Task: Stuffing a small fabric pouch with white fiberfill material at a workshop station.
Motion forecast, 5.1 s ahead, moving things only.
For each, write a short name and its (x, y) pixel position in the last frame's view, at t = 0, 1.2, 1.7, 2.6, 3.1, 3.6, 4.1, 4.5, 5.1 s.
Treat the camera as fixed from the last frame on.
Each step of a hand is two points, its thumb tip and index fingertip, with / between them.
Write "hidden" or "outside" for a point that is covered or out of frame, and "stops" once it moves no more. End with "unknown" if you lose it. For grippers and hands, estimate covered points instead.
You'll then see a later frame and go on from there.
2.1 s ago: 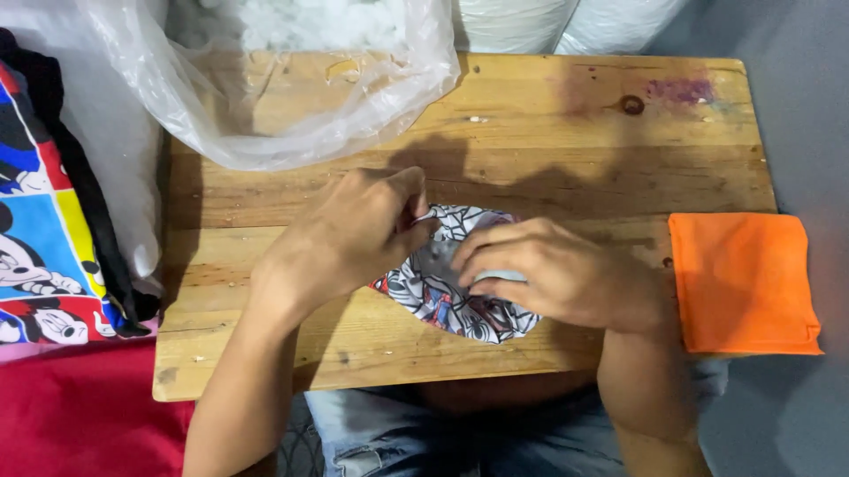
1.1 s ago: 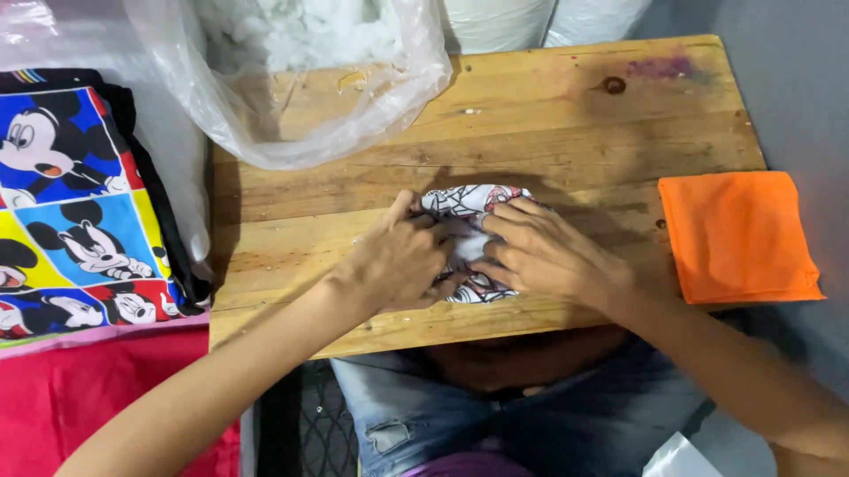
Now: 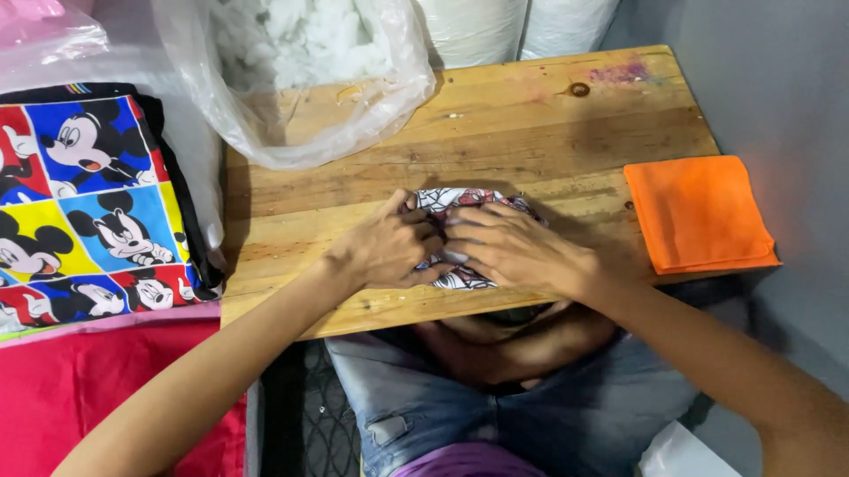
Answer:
Spider-Man print fabric pouch: (462, 238) (448, 240) (450, 241) (447, 238) (448, 224) (438, 226) stops
left hand: (451, 267)/(430, 248) (441, 293)/(425, 257) (441, 285)/(418, 259) (443, 289)/(417, 264) (433, 258)/(414, 242) (359, 155)/(358, 148) (348, 98)/(351, 97) (334, 110)/(342, 101) (340, 130)/(353, 95)
right hand: (462, 263)/(454, 248) (465, 314)/(458, 266) (490, 278)/(460, 262) (467, 293)/(479, 247) (465, 270)/(470, 235) (483, 211)/(480, 189) (430, 72)/(431, 63) (358, 45)/(301, 32) (363, 68)/(346, 53)

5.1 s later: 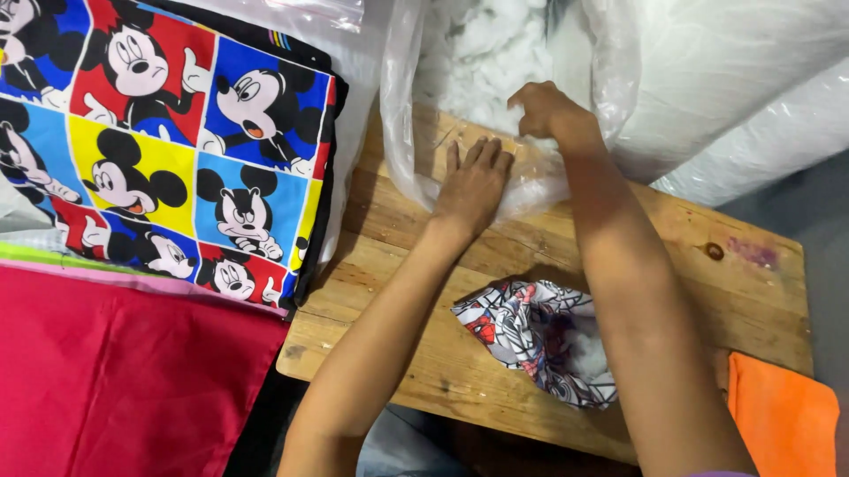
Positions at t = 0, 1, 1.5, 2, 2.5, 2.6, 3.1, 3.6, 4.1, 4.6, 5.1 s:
white fiberfill clump: hidden hidden hidden (474, 132) (488, 126) (497, 134) (504, 135) (576, 169) (648, 258) (656, 286) (638, 276)
left hand: (479, 183)/(507, 156) (492, 155)/(476, 161) (431, 162)/(438, 104) (456, 138)/(452, 123) (487, 120)/(480, 112) (505, 126)/(499, 120) (499, 110)/(498, 112) (584, 188)/(564, 187) (650, 265)/(651, 246) (672, 334)/(684, 294) (626, 264)/(632, 260)
right hand: (525, 132)/(510, 106) (493, 154)/(505, 98) (651, 177)/(716, 181) (736, 267)/(814, 284) (691, 281)/(780, 297) (687, 286)/(780, 307) (503, 171)/(527, 113) (589, 207)/(611, 152) (675, 278)/(701, 259) (660, 301)/(682, 282) (655, 323)/(668, 312)

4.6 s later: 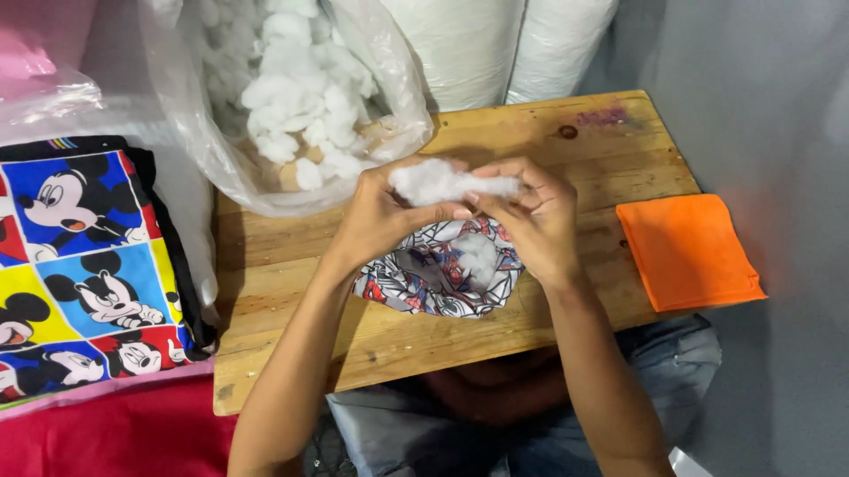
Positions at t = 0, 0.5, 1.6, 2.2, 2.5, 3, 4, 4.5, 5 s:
white fiberfill clump: (451, 183) (443, 182) (443, 191) (455, 188) (466, 201) (463, 213) (456, 191) (447, 200) (337, 138)
left hand: (472, 215)/(461, 178) (436, 178)/(434, 172) (463, 198)/(458, 188) (460, 180)/(449, 182) (456, 201)/(449, 181) (465, 197)/(463, 179) (460, 181)/(463, 168) (465, 206)/(469, 186) (358, 118)/(356, 113)
right hand: (473, 193)/(481, 169) (473, 213)/(477, 199) (467, 215)/(478, 197) (454, 208)/(487, 184) (487, 204)/(508, 183) (483, 210)/(487, 203) (459, 217)/(494, 160) (476, 206)/(473, 194) (485, 244)/(485, 233)

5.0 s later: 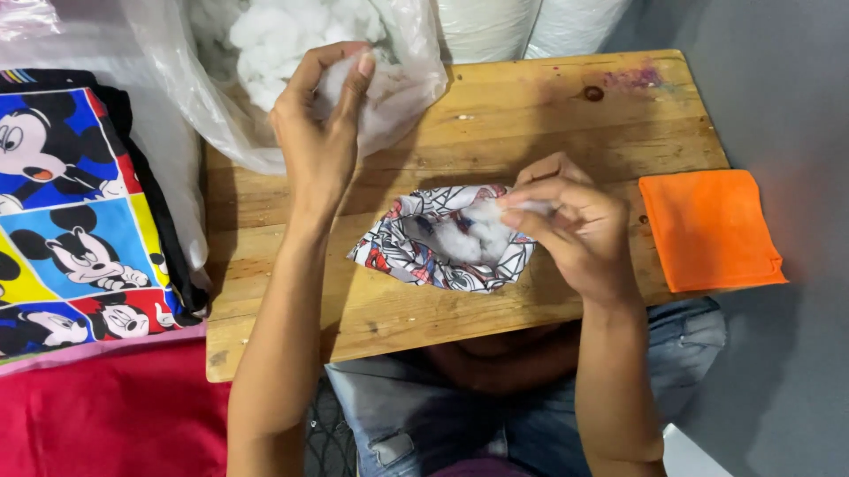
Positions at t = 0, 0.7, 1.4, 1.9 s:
white fiberfill clump: (342, 83) (367, 101) (379, 105) (384, 107)
left hand: (367, 58)/(365, 53) (398, 81)/(396, 74) (407, 86)/(407, 83) (413, 92)/(413, 88)
right hand: (504, 215)/(505, 203) (467, 226)/(456, 220) (456, 252)/(441, 238) (465, 225)/(452, 221)

